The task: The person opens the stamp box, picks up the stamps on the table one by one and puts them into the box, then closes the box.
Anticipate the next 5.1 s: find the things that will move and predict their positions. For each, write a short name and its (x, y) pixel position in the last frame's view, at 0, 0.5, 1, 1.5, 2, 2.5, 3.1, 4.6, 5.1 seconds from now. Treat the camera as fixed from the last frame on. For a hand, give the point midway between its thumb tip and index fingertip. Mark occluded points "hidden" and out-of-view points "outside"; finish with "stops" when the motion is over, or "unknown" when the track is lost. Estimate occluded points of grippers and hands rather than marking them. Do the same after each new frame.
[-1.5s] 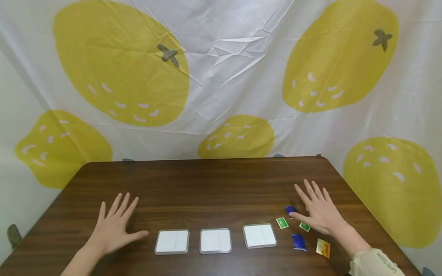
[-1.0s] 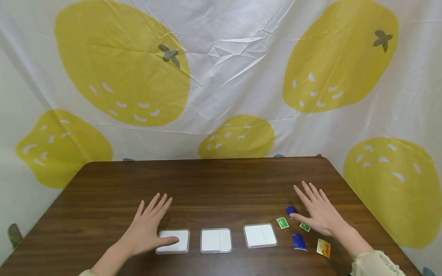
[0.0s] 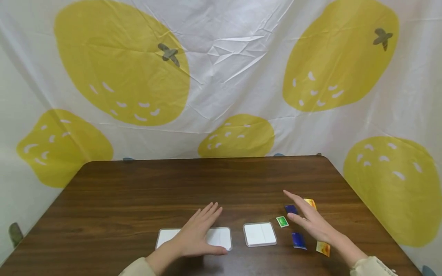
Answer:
clear plastic lid: (260, 234) (260, 234) (260, 234) (260, 234) (260, 234) (259, 233) (260, 233) (257, 205) (255, 204)
left hand: (227, 224) (241, 224) (246, 226) (248, 233) stops
right hand: (285, 198) (276, 208) (271, 220) (268, 225) (267, 229) (268, 230) (267, 227) (265, 201) (263, 200)

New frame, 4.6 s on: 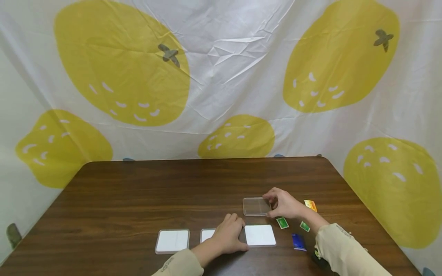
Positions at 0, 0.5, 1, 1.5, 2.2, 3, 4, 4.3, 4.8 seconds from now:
clear plastic lid: (207, 234) (207, 234) (207, 234) (207, 234) (207, 234) (218, 243) (217, 240) stops
left hand: (248, 232) (247, 232) (249, 231) (236, 229) (210, 232) (207, 235) stops
right hand: (265, 202) (263, 201) (260, 201) (255, 206) (237, 221) (229, 232) stops

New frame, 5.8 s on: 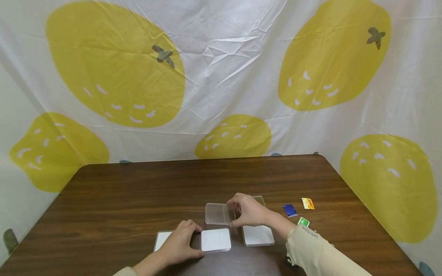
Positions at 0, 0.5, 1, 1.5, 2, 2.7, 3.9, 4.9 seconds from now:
clear plastic lid: (162, 238) (162, 238) (162, 238) (162, 238) (162, 238) (162, 238) (173, 245) (172, 242)
left hand: (207, 237) (207, 237) (207, 237) (208, 236) (193, 225) (170, 236) (167, 239) (167, 239)
right hand: (231, 211) (228, 204) (226, 203) (227, 203) (224, 206) (206, 223) (188, 239) (187, 238)

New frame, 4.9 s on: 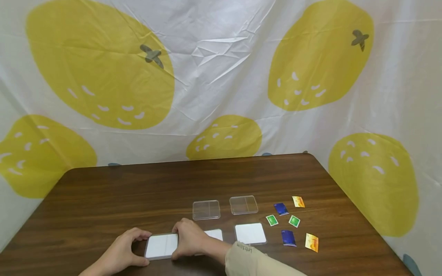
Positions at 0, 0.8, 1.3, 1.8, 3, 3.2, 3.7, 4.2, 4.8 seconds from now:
clear plastic lid: (162, 245) (164, 243) (170, 225) (170, 215) stops
left hand: (158, 243) (158, 242) (159, 242) (159, 242) (159, 242) (159, 241) (180, 222) (232, 223) (238, 230)
right hand: (178, 240) (180, 236) (186, 219) (186, 210) (191, 206) (204, 208) (245, 212) (259, 211) (268, 203)

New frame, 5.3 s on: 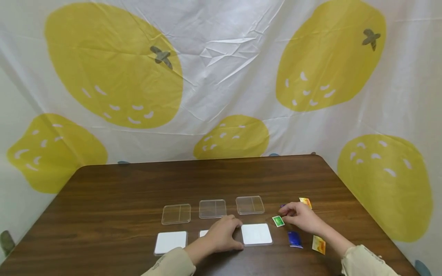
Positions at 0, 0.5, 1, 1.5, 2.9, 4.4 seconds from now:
green stamp: (278, 221) (278, 221) (278, 221) (278, 221) (279, 221) (266, 231)
right hand: (279, 212) (278, 215) (279, 214) (278, 215) (281, 212) (269, 222)

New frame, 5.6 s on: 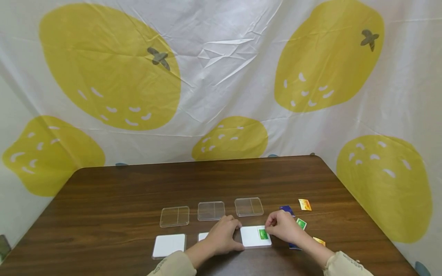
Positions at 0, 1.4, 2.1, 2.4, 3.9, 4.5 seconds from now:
right hand: (266, 224) (272, 217) (296, 212) (301, 217) (302, 217) (298, 213)

